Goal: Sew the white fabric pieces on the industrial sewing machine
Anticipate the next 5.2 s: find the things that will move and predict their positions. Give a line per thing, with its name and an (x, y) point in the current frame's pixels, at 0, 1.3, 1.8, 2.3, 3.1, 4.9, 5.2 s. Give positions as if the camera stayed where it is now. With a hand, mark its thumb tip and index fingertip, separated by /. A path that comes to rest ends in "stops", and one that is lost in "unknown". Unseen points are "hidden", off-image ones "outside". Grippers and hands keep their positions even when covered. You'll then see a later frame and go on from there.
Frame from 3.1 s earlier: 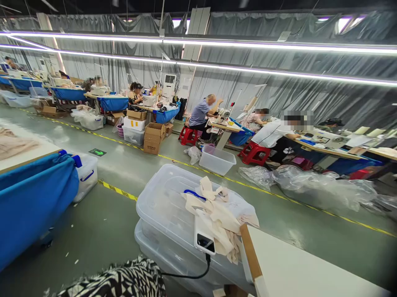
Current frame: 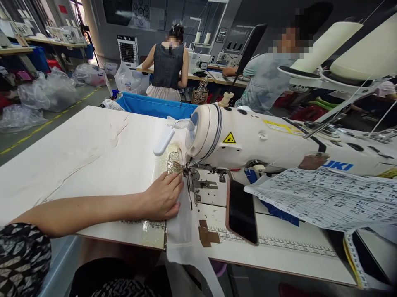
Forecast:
white fabric piece: (184, 227) (185, 213) (188, 213) (188, 201) (185, 206) (187, 211) (191, 209)
wooden-handled awl: hidden hidden hidden (211, 249) (198, 228) hidden (232, 238)
left hand: (180, 204)/(183, 183) (183, 195)/(186, 184) (184, 201)/(187, 189) (184, 202)/(188, 190) (180, 185)/(183, 182) (180, 191)/(186, 179) (195, 207)/(196, 201)

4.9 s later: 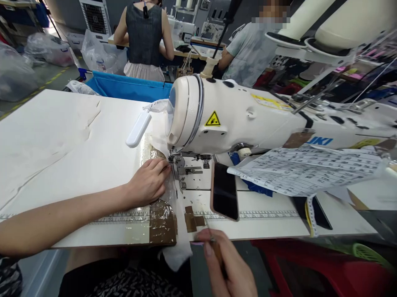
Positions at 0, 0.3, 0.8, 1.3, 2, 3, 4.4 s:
white fabric piece: (174, 198) (177, 196) (172, 180) (172, 180) (172, 180) (172, 180) (166, 205)
wooden-handled awl: hidden (216, 222) (174, 206) (172, 205) (173, 201) (176, 202) (182, 232)
left hand: (164, 180)/(171, 167) (179, 197)/(181, 188) (176, 185)/(183, 207) (176, 187)/(181, 208) (180, 186)/(181, 204) (180, 186)/(181, 203) (161, 173)/(167, 169)

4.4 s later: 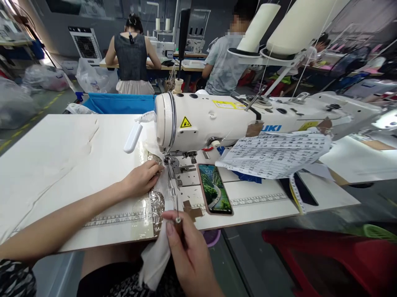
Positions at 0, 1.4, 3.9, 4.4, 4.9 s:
white fabric piece: (166, 202) (171, 186) (174, 196) (176, 200) (176, 212)
wooden-handled awl: (178, 217) (184, 186) hidden hidden (191, 226)
left hand: (158, 174)/(163, 171) (164, 165)/(163, 168) (163, 174)/(167, 170) (159, 177)/(168, 170) (159, 178)/(167, 170)
right hand: (171, 224)/(163, 212) (186, 193)/(182, 183) unknown

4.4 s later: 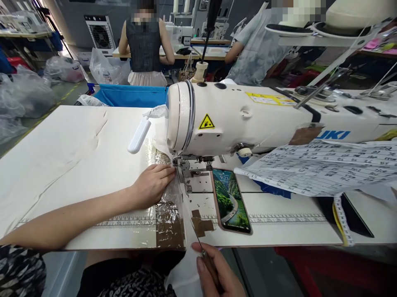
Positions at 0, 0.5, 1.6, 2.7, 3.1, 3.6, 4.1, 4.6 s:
white fabric piece: (184, 206) (183, 221) (175, 218) (168, 206) (162, 205) (171, 190) stops
wooden-handled awl: hidden (200, 244) (190, 210) (181, 207) (173, 220) (187, 189) (185, 187) (183, 187)
left hand: (167, 180)/(176, 173) (167, 182)/(176, 173) (165, 178)/(177, 177) (167, 178)/(175, 169) (174, 166)/(171, 170) (175, 165)/(174, 170) (176, 165)/(174, 170) (166, 169)/(172, 167)

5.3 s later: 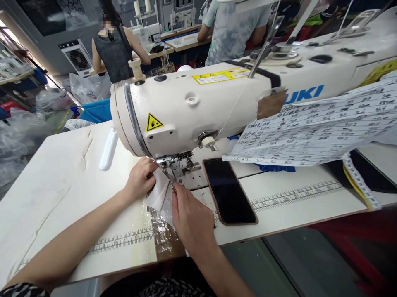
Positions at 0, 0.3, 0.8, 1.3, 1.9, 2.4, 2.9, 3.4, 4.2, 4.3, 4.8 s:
white fabric piece: (161, 194) (158, 201) (151, 228) (149, 228) (153, 221) (152, 212) (147, 204) (138, 192) (135, 175) (135, 175) (132, 171)
wooden-handled awl: (173, 186) (176, 197) (189, 238) (185, 227) (182, 215) (175, 208) (171, 200) (171, 209) (196, 213) stops
left hand: (154, 171)/(159, 173) (155, 175)/(165, 177) (158, 189)/(168, 177) (160, 192)/(166, 176) (160, 194)/(166, 177) (163, 198)/(168, 179) (159, 186)/(163, 172) (164, 197)/(167, 181) (163, 200)/(168, 183) stops
right hand: (178, 193)/(173, 185) (181, 205)/(176, 195) (194, 246)/(186, 236) (190, 236)/(183, 227) (188, 219)/(180, 215) (183, 213)/(176, 211) (177, 205)/(172, 203) (177, 215)/(171, 212) (192, 215)/(189, 210) (191, 216)/(188, 211) (192, 216)/(192, 201)

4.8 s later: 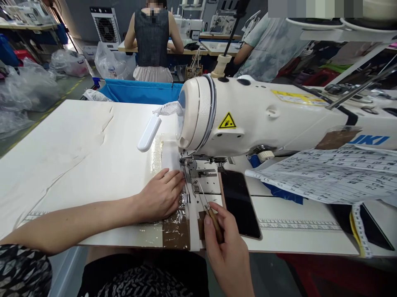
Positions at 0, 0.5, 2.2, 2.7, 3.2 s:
white fabric piece: (172, 160) (166, 154) (150, 142) stops
wooden-handled awl: (212, 216) (194, 211) hidden hidden hidden
white fabric piece: (71, 157) (71, 157) (71, 157) (57, 165) (73, 160)
left hand: (181, 196)/(186, 180) (179, 186)/(182, 173) (61, 183)/(66, 177) (39, 180)/(44, 187) (61, 182)/(75, 177)
right hand: (208, 217)/(207, 204) (189, 208)/(184, 196) unknown

